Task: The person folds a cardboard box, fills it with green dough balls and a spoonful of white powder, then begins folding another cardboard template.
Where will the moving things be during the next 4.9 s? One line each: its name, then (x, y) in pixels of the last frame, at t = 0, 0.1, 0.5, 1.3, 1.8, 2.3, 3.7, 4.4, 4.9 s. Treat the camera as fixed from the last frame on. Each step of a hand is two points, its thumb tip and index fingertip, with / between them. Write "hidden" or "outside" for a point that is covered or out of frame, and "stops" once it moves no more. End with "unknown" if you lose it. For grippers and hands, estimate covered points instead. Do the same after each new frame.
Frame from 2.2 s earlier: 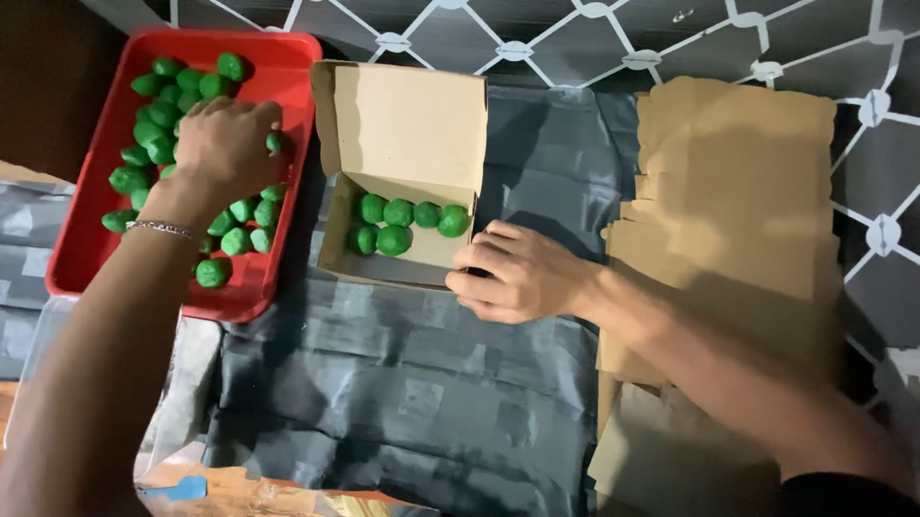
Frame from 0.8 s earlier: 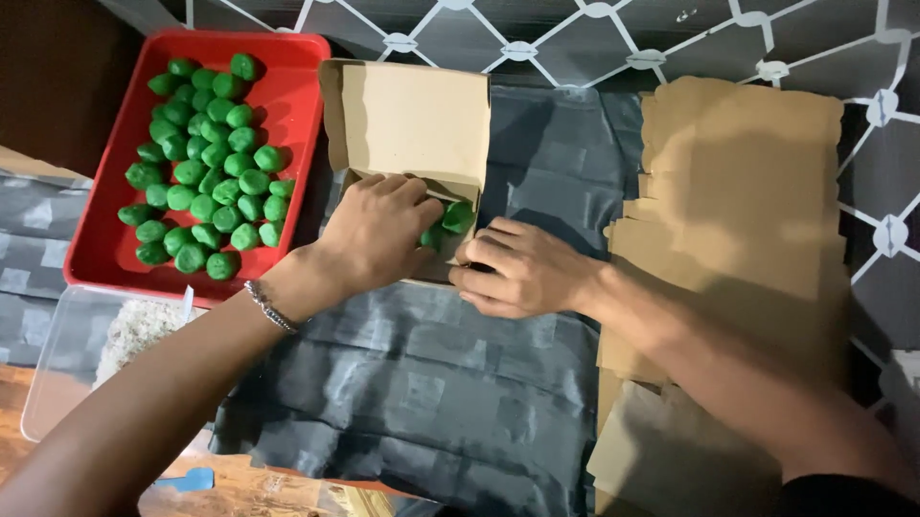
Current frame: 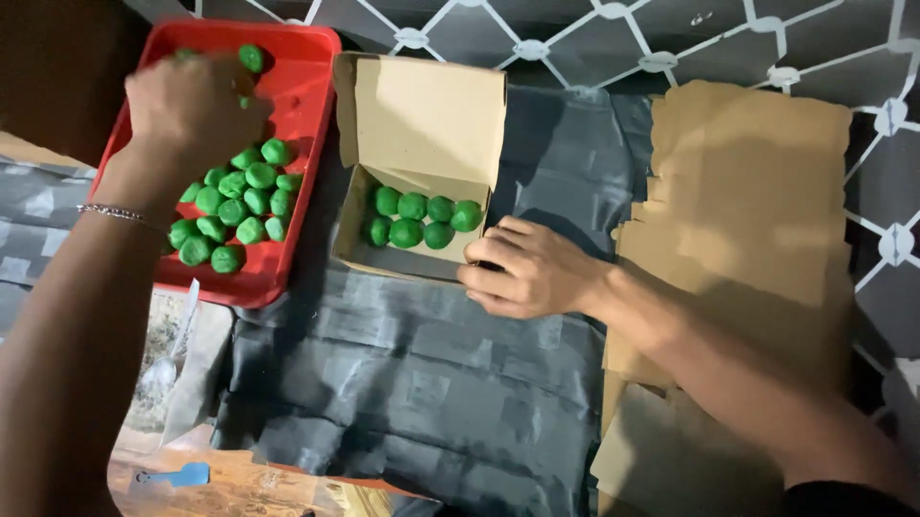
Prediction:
brown cardboard box: (417, 194) (416, 192) (414, 193) (416, 182) (411, 182) (417, 198) (359, 254) stops
green dough ball: (276, 152) (276, 152) (337, 179) (469, 238) (463, 240) (408, 311) stops
metal spoon: (178, 333) (178, 333) (178, 333) (178, 333) (178, 333) (178, 333) (178, 333) (122, 387) (113, 379)
clear plastic container of white powder: (165, 359) (165, 359) (165, 359) (165, 359) (165, 359) (165, 359) (165, 359) (71, 383) (21, 395)
left hand: (260, 103)/(244, 96) (287, 150)/(271, 132) (269, 149)/(239, 161) (459, 248)/(471, 220) (445, 245)/(450, 211) (423, 298)/(416, 293) (275, 471)/(212, 459) unknown
right hand: (465, 280)/(468, 274) (468, 278)/(470, 273) (466, 277)/(470, 275) (503, 253)/(502, 233) (503, 258)/(497, 245) (447, 314)/(428, 282) (278, 424)/(311, 371) (183, 327)/(195, 323) (142, 306)/(157, 305)

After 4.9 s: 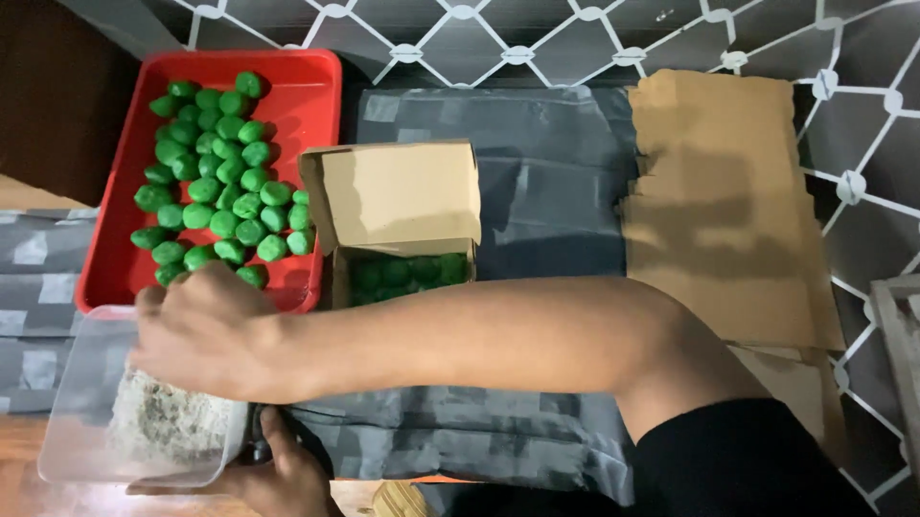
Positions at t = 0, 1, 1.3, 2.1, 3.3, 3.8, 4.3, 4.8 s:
metal spoon: (191, 396) (185, 376) (200, 350) (209, 349) (419, 325) (434, 335) (470, 344) (431, 344)
left hand: (262, 410)/(133, 503) (264, 406)/(141, 487) (268, 406)/(167, 470) (255, 412)/(133, 488) (260, 413)/(140, 494) stops
right hand: (178, 337)/(192, 335) (216, 348)/(234, 356) (234, 313)/(264, 323) (244, 308)/(283, 330) (462, 310)/(483, 330) (481, 344)/(511, 346) (529, 346)/(559, 368) (472, 344)/(505, 352)

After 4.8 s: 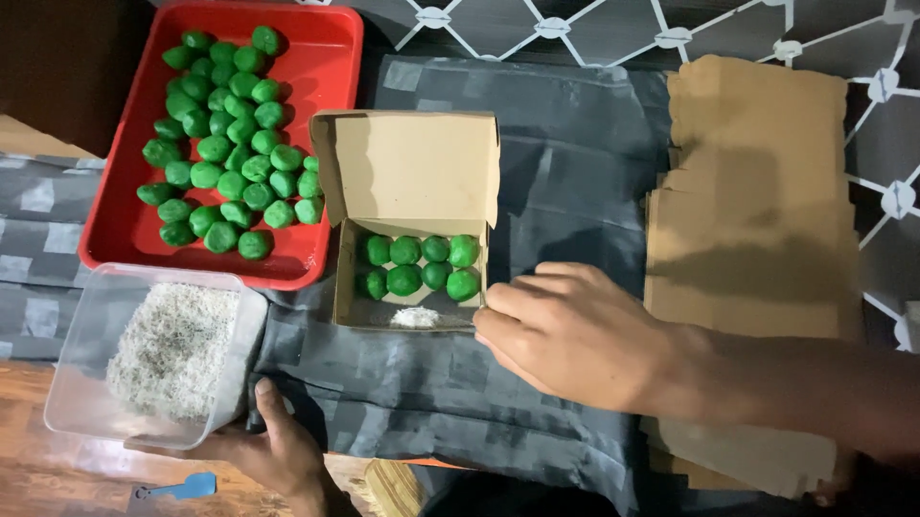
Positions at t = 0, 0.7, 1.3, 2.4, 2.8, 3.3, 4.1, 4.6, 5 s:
metal spoon: (438, 320) (431, 310) (433, 321) (248, 339) (190, 345) (203, 323) (417, 250) (434, 299) (491, 319)
clear plastic container of white powder: (155, 356) (157, 353) (159, 357) (134, 358) (139, 349) (153, 345) (159, 350) stops
right hand: (481, 325)/(514, 336) (478, 313)/(509, 325) (477, 326)/(511, 343) (202, 300)/(210, 322) (244, 329)/(238, 334) (239, 287)/(279, 295) (475, 221)/(475, 250) (482, 290)/(478, 302) (539, 329)/(537, 321)

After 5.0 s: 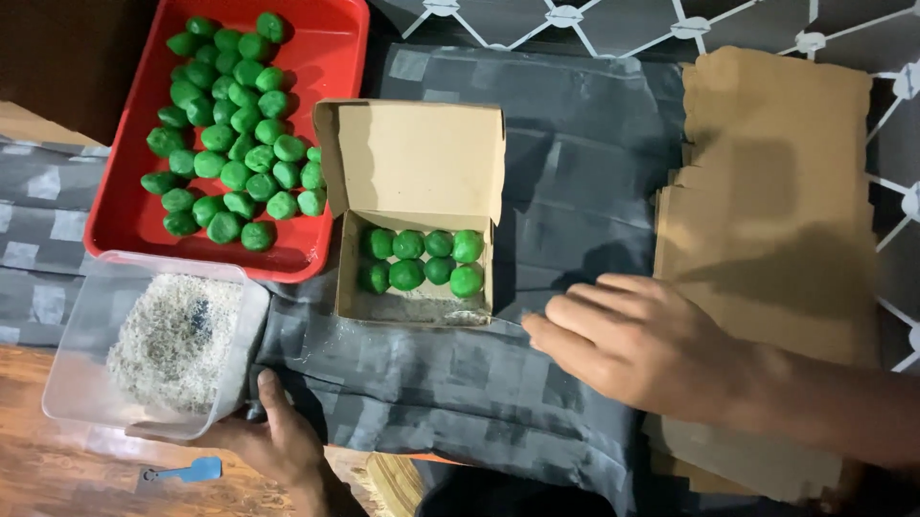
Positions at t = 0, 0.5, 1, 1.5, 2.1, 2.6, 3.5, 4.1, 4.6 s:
brown cardboard box: (415, 221) (415, 221) (415, 221) (415, 221) (407, 219) (473, 168) (495, 215) stops
metal spoon: (486, 319) (398, 317) (381, 285) (197, 370) (203, 341) stops
left hand: (256, 372)/(133, 432) (247, 375)/(131, 435) (249, 377)/(148, 432) (291, 402)/(207, 430) (271, 444)/(199, 475) (380, 316)/(333, 258) (382, 217)/(412, 198) (451, 295)/(447, 189) (446, 299)/(448, 199)
right hand: (535, 330)/(533, 322) (443, 308)/(447, 311) (437, 303)/(434, 293) (205, 364)/(213, 376) (466, 272)/(462, 251) (545, 195)/(544, 196) (581, 178)/(558, 158) (580, 252)/(556, 185) (581, 253)/(556, 204)

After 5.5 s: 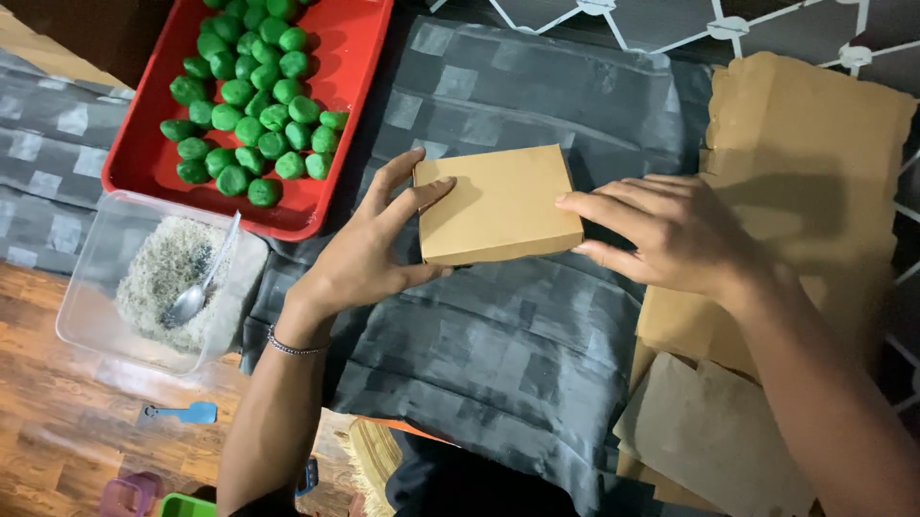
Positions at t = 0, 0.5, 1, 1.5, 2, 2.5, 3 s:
left hand: (443, 271)/(448, 184) (447, 271)/(448, 185) (447, 274)/(450, 186) (446, 247)/(448, 185) (453, 260)/(446, 183) (461, 257)/(451, 182) (462, 254)/(442, 175)
right hand: (577, 238)/(567, 203) (582, 255)/(569, 209) (574, 260)/(563, 215) (497, 307)/(484, 220) (477, 316)/(471, 223) (541, 272)/(541, 155) (538, 223)/(529, 126)

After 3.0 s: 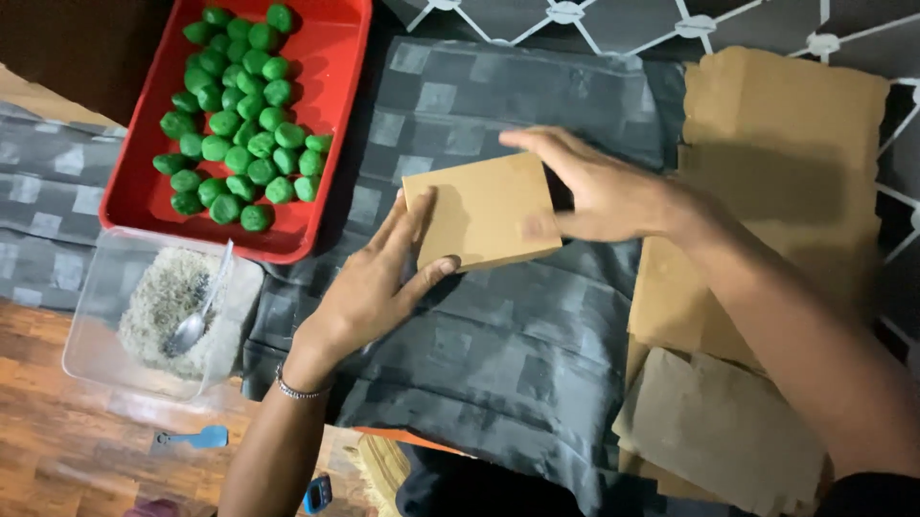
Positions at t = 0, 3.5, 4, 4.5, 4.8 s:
right hand: (521, 229)/(505, 134) (580, 189)/(583, 149) (583, 190)/(585, 150) (685, 306)/(664, 196) (669, 337)/(639, 223)

